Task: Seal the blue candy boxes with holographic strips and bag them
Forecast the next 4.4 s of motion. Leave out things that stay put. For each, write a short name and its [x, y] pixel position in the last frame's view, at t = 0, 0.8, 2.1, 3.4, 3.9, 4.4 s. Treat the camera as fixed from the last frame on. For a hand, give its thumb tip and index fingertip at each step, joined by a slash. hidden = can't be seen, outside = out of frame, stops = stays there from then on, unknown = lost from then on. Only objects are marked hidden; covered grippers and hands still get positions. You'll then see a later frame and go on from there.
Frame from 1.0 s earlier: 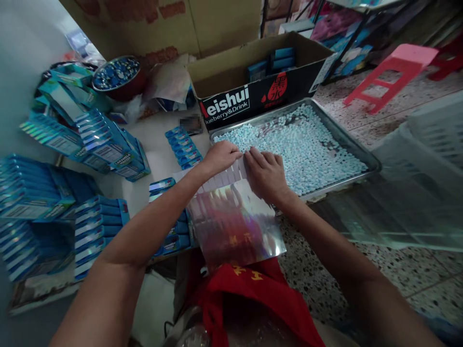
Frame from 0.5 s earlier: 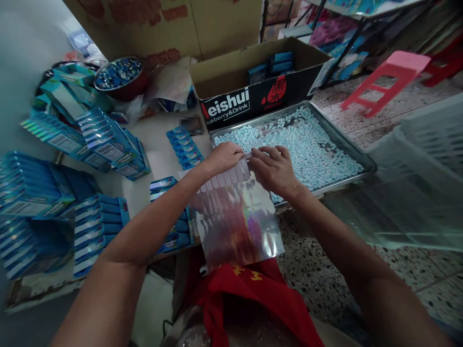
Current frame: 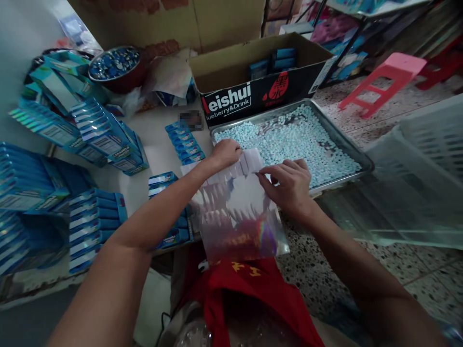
holographic sticker sheet: [237, 207] [236, 217] stops
row of blue candy boxes: [169, 210] [169, 210] [169, 210] [169, 210] [169, 210] [172, 221]
holographic strip: [255, 168] [214, 208] [160, 235] [145, 250] [154, 256] [120, 231]
left hand: [239, 152]/[240, 159] [211, 207]/[204, 208] [159, 233]/[151, 230] [141, 250]/[134, 248] [149, 254]/[142, 244] [148, 247]/[151, 239]
right hand: [259, 173]/[261, 179] [218, 206]/[229, 208] [173, 228]/[182, 235] [143, 246]/[164, 225] [167, 245]/[173, 230] [168, 242]/[181, 215]

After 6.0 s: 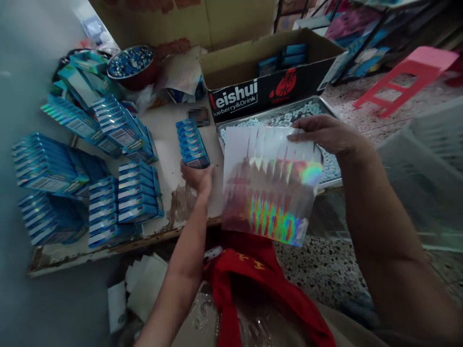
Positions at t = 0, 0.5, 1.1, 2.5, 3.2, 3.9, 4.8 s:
holographic sticker sheet: [269, 183] [249, 181] [222, 196] [194, 199] [199, 196] [221, 179] [256, 153]
row of blue candy boxes: [192, 144] [193, 182] hidden hidden hidden hidden [204, 183]
left hand: [211, 167]/[182, 160] [197, 205]/[182, 192] [194, 168]/[168, 155] [154, 159]/[154, 165] [166, 153]/[160, 154] [180, 148]/[177, 145] [219, 129]/[222, 118]
right hand: [313, 116]/[312, 146] [264, 118]/[266, 118] [247, 151]/[251, 137] [200, 164]/[196, 154] [206, 137]/[211, 142] unknown

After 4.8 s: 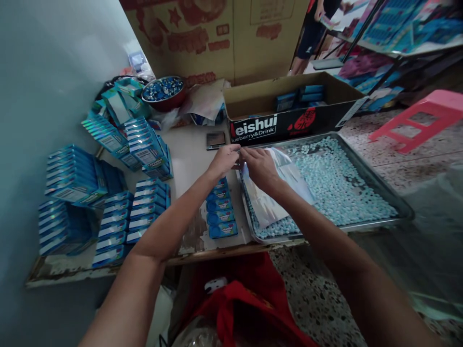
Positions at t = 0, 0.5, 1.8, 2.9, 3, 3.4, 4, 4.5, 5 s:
holographic strip: hidden hidden hidden hidden [216, 167] [203, 186] [210, 188] [214, 186] [216, 184]
left hand: [241, 156]/[244, 145] [240, 155]/[245, 146] [203, 178]/[199, 180] [200, 181]/[195, 186] [193, 185]/[199, 187] [194, 193]/[193, 200] [204, 190]/[200, 195] [212, 189]/[207, 195] [230, 152]/[230, 152]
right hand: [247, 160]/[239, 152] [254, 166]/[253, 170] [214, 175]/[219, 179] unknown

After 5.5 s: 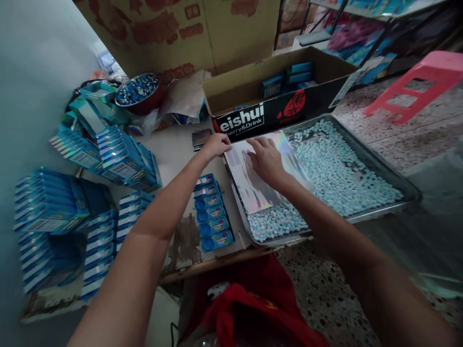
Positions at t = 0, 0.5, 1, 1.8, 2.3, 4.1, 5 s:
holographic strip: hidden hidden [242, 145] [252, 149] [234, 186] [210, 205] [210, 205]
holographic strip: hidden hidden hidden [279, 181] [273, 227] [204, 223] [205, 221]
left hand: [231, 150]/[232, 148] [234, 151]/[232, 149] [233, 146]/[234, 146] [237, 145]/[234, 140] [229, 182]/[225, 188] [199, 229]/[200, 233] [200, 223]/[194, 229]
right hand: [250, 153]/[244, 144] [245, 161]/[241, 157] [249, 152]/[247, 152] [256, 151]/[264, 156] [239, 195]/[253, 195] unknown

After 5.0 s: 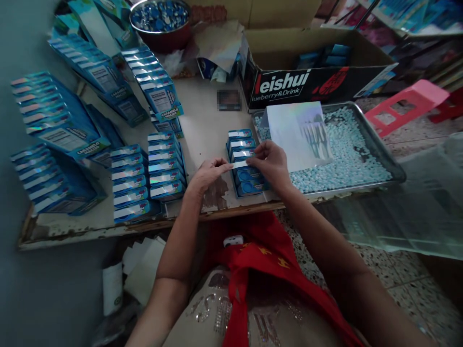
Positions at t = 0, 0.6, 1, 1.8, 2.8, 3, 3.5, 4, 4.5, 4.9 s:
holographic strip: hidden hidden hidden hidden [255, 166] [245, 174] [246, 174] stops
holographic strip: hidden hidden hidden hidden hidden hidden [273, 193] [266, 183] [250, 184] [248, 186]
left hand: [235, 165]/[228, 171] [248, 115]/[242, 120] [281, 106]/[283, 100] [280, 107]/[283, 106] [255, 163]/[242, 170] [245, 174]/[233, 180] [243, 174]/[232, 183] [266, 194]/[254, 186] [248, 184]/[238, 193] [247, 186]/[237, 192]
right hand: [248, 159]/[255, 155] [267, 148]/[266, 149] [304, 113]/[299, 107] [307, 117]/[302, 122] [266, 162]/[269, 168] [257, 170]/[260, 176] [252, 170]/[265, 174] [260, 146]/[273, 160] [257, 179]/[270, 172] [256, 182]/[267, 176]

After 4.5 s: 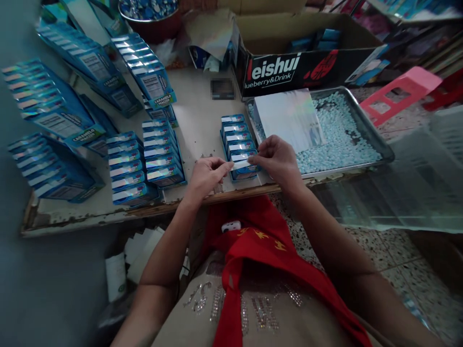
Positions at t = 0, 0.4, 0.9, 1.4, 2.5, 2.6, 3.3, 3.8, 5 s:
holographic sticker sheet: [289, 120] [289, 120] [289, 120] [289, 120] [290, 117] [288, 119] outside [193, 10] hidden
row of blue candy boxes: [239, 147] [239, 147] [237, 150] [211, 124] [203, 115] [203, 116] [201, 113] [201, 111] [211, 140]
holographic strip: [232, 119] [232, 119] [232, 119] [203, 96] [194, 84] [193, 85] [192, 86] [192, 90] hidden
holographic strip: [234, 128] [234, 128] [234, 128] [205, 104] [196, 95] [196, 94] [194, 94] [194, 97] hidden
holographic strip: [237, 137] [237, 137] [237, 137] [207, 111] [199, 104] [199, 104] [197, 101] [196, 105] hidden
holographic strip: [239, 147] [239, 147] [239, 147] [210, 120] [201, 113] [201, 113] [199, 110] [199, 114] hidden
holographic strip: [241, 156] [241, 156] [241, 156] [210, 128] [203, 120] [204, 120] [202, 116] [201, 117] hidden
holographic strip: [241, 164] [240, 168] [241, 173] [213, 140] [206, 133] [206, 133] [207, 131] [207, 138] hidden
left hand: [238, 163]/[230, 173] [239, 166]/[230, 175] [239, 178]/[223, 163] [213, 153]/[207, 135] [216, 141]/[192, 124] [216, 142]/[192, 124] [216, 143]/[191, 126] [214, 145]/[191, 126] [176, 311]/[177, 313]
right hand: [247, 159]/[260, 151] [248, 164]/[258, 157] [246, 160]/[247, 148] [214, 126]/[212, 119] [248, 124]/[258, 103] [253, 118]/[262, 99] outside [192, 36]/[188, 37] [222, 199]/[216, 196]

